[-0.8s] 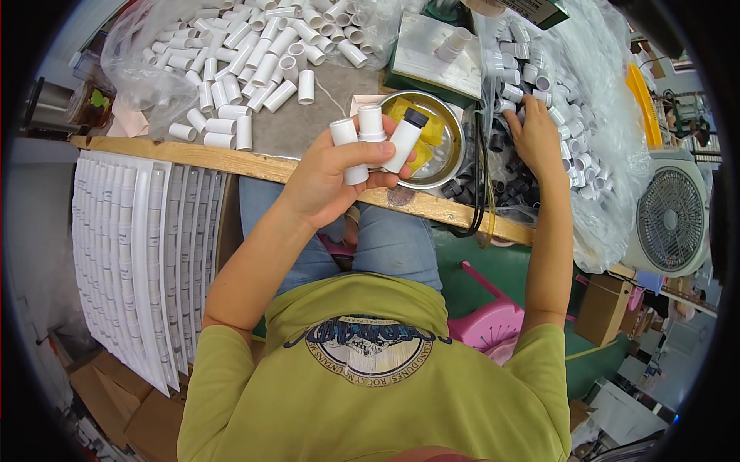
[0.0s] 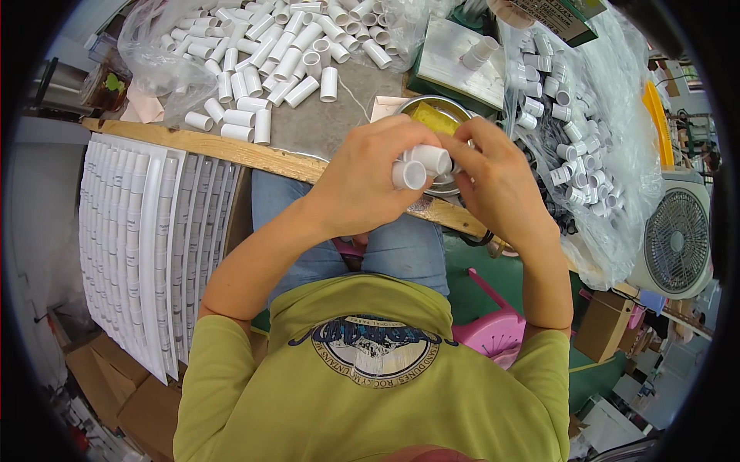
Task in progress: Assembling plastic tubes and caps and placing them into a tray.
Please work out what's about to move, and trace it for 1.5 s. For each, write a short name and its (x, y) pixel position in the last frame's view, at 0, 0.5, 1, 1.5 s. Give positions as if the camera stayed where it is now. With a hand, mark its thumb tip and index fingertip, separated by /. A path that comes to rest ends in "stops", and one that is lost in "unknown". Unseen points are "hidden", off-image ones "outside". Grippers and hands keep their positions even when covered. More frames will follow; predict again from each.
pair of white plastic tubes: (410, 172) (471, 32) (403, 122) (369, 218)
white tube with black insert: (431, 159) (485, 53) (431, 149) (400, 245)
short white plastic cap: hidden hidden (456, 141) (431, 239)
left hand: (427, 168)/(427, 148) (470, 56)/(459, 18) (428, 173)/(433, 141) (399, 256)/(398, 225)
right hand: (465, 171)/(443, 143) (468, 72)/(482, 62) (450, 149)/(445, 133) (420, 248)/(422, 221)

